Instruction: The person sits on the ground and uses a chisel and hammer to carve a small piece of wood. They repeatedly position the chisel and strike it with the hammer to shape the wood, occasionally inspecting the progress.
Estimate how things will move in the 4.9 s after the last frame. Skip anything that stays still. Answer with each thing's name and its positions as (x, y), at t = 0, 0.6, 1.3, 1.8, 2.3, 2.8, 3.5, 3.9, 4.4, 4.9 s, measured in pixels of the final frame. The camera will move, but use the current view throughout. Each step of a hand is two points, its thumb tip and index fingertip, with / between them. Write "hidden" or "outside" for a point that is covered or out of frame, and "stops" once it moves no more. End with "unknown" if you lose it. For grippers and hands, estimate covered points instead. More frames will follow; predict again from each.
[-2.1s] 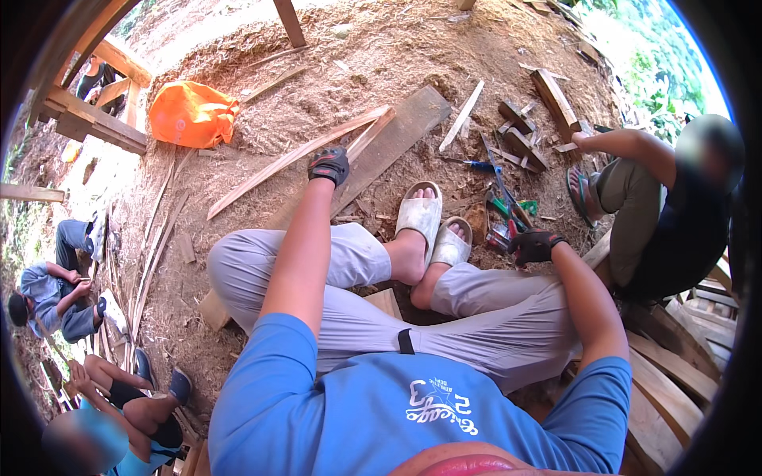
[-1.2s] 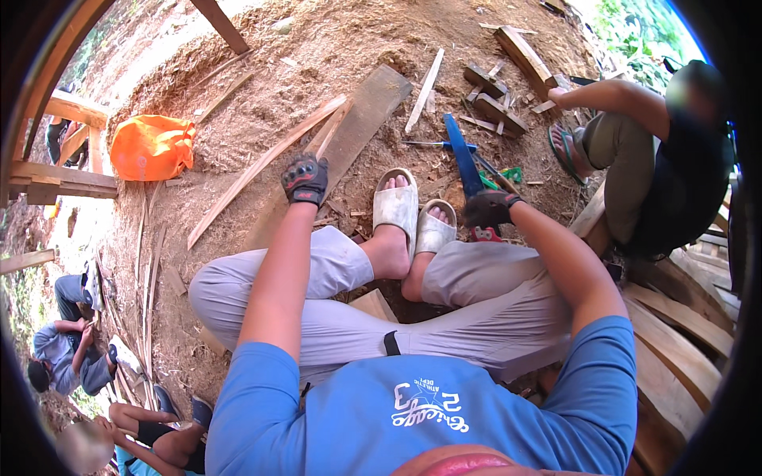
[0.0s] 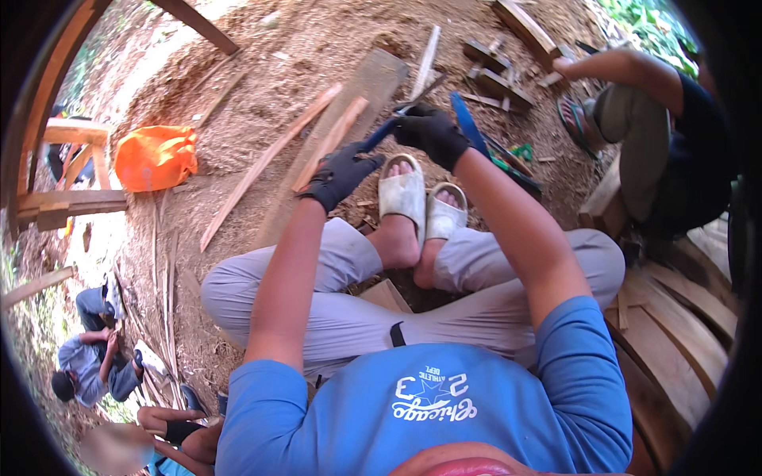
blue-handled chisel: (398, 118) (318, 140) (283, 139) (282, 156) (286, 170) (316, 91) (326, 112) (272, 152) (267, 164) (278, 152)
green-handled claw hammer: (512, 174) (513, 176) (514, 179) (514, 177) (556, 137) (499, 169) (497, 157) (481, 142) (406, 107) (392, 134)
left hand: (378, 161)/(361, 148) (285, 140)/(284, 129) (242, 146)/(248, 138) (277, 134)/(274, 145) (282, 126)/(285, 129) (303, 43)/(309, 59) (320, 70)/(323, 87) (249, 109)/(261, 121) (246, 131)/(262, 139) (274, 112)/(279, 125)
right hand: (398, 118)/(397, 118) (432, 184)/(431, 173) (526, 185)/(532, 180) (526, 194)/(533, 194) (581, 152)/(582, 142) (525, 179)/(529, 171) (529, 169)/(529, 164) (501, 161)/(507, 155) (434, 117)/(436, 118) (428, 148)/(432, 144)

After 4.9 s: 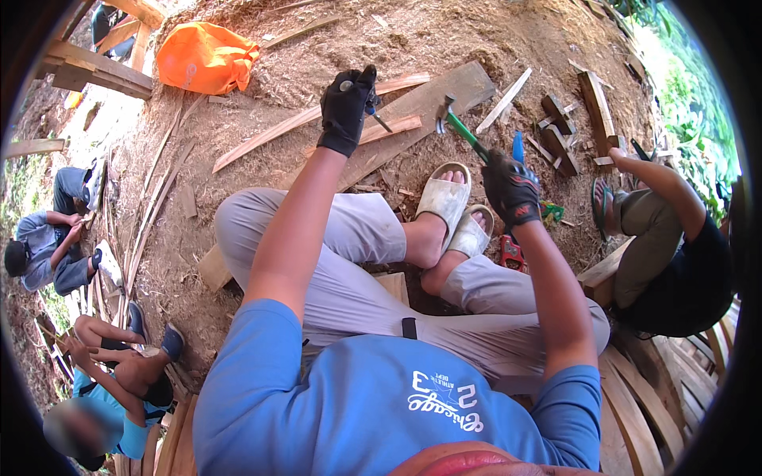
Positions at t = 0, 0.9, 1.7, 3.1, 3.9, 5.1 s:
blue-handled chisel: (370, 109) (402, 102) (398, 93) (404, 103) (369, 87) (322, 140)
green-handled claw hammer: (474, 143) (483, 205) stops
short reddish wood strip: (367, 136) (367, 136) (367, 136) (367, 136) (367, 136) (376, 119)
left hand: (371, 69)/(368, 85) (419, 92)/(415, 78) (409, 77)/(402, 66) (421, 91)/(409, 84) (392, 85)/(375, 77) (372, 136)/(359, 126)
right hand: (488, 168)/(491, 166) (490, 230)/(495, 230) stops

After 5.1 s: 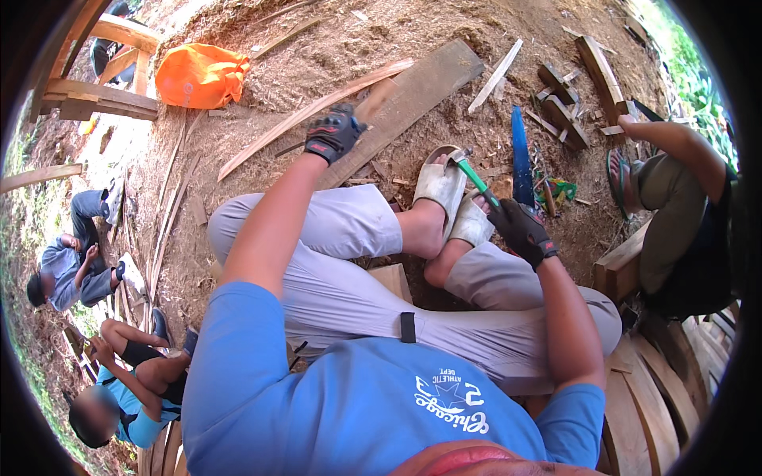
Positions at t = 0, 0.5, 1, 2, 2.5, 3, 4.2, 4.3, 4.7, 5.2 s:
blue-handled chisel: (312, 139) (305, 142) (317, 149) (346, 94) (388, 83) (389, 87) (393, 83) (395, 81) stops
green-handled claw hammer: (482, 188) (483, 189) (481, 187) (481, 186) (484, 192) (483, 190) (485, 178) (480, 156) (442, 100) (462, 55)
short reddish wood strip: (361, 112) (360, 116) (372, 132) (363, 131) stops
left hand: (360, 129)/(348, 121) (358, 130)/(346, 123) (367, 135)/(355, 125) (356, 69)/(347, 64) (396, 67)/(389, 60) (397, 67)/(390, 61) (404, 70)/(394, 65) (410, 74)/(399, 67) (415, 75)/(407, 72) (411, 73)/(407, 74)
right hand: (492, 215)/(500, 213) (491, 216)/(499, 213) (492, 215)/(500, 213) (491, 215)/(499, 213) (493, 218)/(501, 217) (493, 218)/(501, 216) (490, 213)/(502, 207) (489, 198)/(500, 191) (463, 139)/(466, 111) (465, 123)/(469, 100)

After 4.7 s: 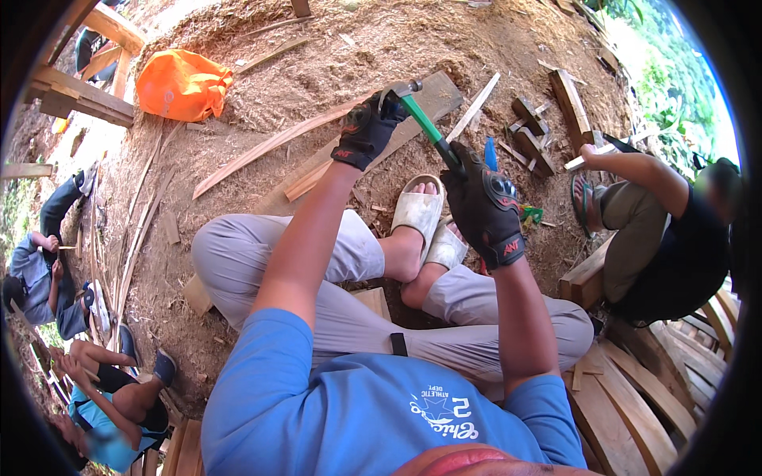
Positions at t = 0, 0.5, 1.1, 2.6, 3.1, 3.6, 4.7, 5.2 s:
blue-handled chisel: (388, 107) (387, 107) (389, 105) (354, 123) (354, 123) (360, 114) stops
green-handled claw hammer: (436, 137) (464, 99) (433, 137) (413, 169) (414, 169) (433, 119) (400, 134) (425, 114)
left hand: (405, 106)/(396, 102) (401, 105)/(396, 104) (407, 114)/(395, 107) (367, 110)/(358, 108) (368, 113)/(360, 111) (375, 118)/(364, 108) (372, 123)/(365, 113) (372, 123)/(367, 116)
right hand: (453, 174)/(457, 148) (461, 162)/(465, 141) (455, 175)/(453, 161) (420, 187)/(423, 196) (421, 190)/(425, 197) (444, 157)/(439, 165) (422, 178)/(423, 171) (424, 179)/(420, 172)

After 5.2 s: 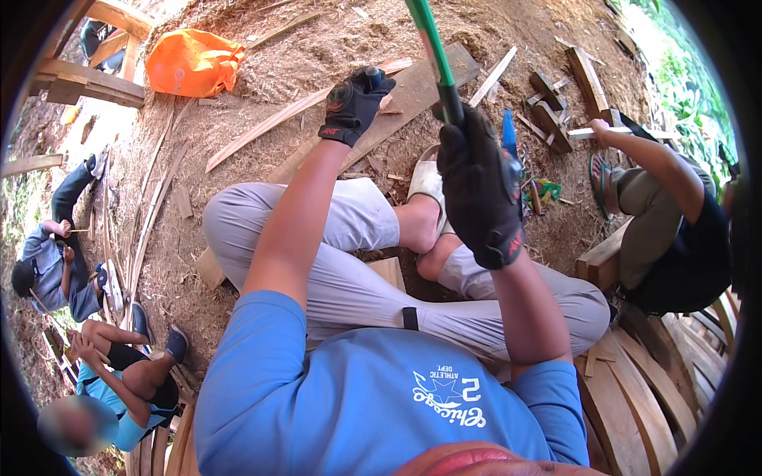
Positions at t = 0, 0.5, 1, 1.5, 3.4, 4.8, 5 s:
blue-handled chisel: (374, 81) (375, 85) (369, 88) (363, 77) (360, 85) (361, 91) (357, 92)
green-handled claw hammer: (443, 74) (413, 110) (405, 121) (406, 120) (388, 77) (417, 95) (402, 118)
left hand: (389, 91)/(384, 84) (393, 89)/(384, 86) (384, 88)/(376, 84) (379, 73)/(370, 73) (383, 93)/(373, 90) (379, 93)/(368, 92) (374, 94)/(365, 93)
right hand: (443, 139)/(439, 132) (428, 153)/(431, 153) (414, 141)/(421, 153) (412, 138)/(420, 148) (411, 123)/(417, 128) (421, 125)/(427, 138) (412, 133)/(420, 145)

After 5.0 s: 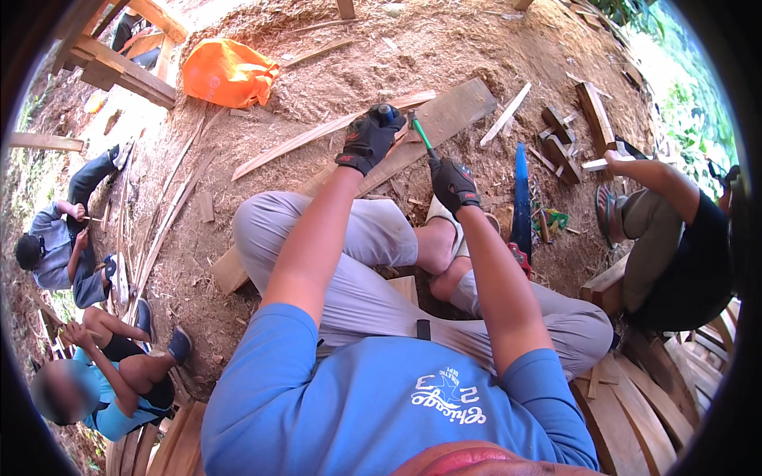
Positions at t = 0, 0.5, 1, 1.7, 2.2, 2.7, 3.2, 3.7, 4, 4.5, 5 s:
blue-handled chisel: (388, 118) (392, 123) (362, 135) (373, 126) (372, 126) (374, 126) (378, 119) (380, 120) (383, 120) (388, 125) (374, 133)
green-handled claw hammer: (427, 145) (433, 145) (433, 146) (432, 148) (431, 147) (431, 147) (418, 115) (421, 131) (423, 136) (431, 127) (415, 154)
left hand: (404, 121)/(395, 119) (406, 124)/(397, 120) (373, 122)/(365, 121) (387, 123)/(379, 124) (388, 123)/(382, 121) (389, 124)/(383, 122) (396, 121)/(385, 123) (398, 124)/(387, 123) (398, 124)/(386, 124) (397, 134)/(390, 131) (385, 127)/(378, 125)
right hand: (435, 160)/(441, 172) (439, 160)/(443, 171) (436, 161)/(441, 174) (436, 161)/(441, 176) (436, 162)/(440, 176) (436, 163)/(441, 176) (437, 151)/(442, 154) (439, 164)/(444, 167) (438, 164)/(441, 166) (439, 166)/(440, 176) (426, 180)/(427, 180)

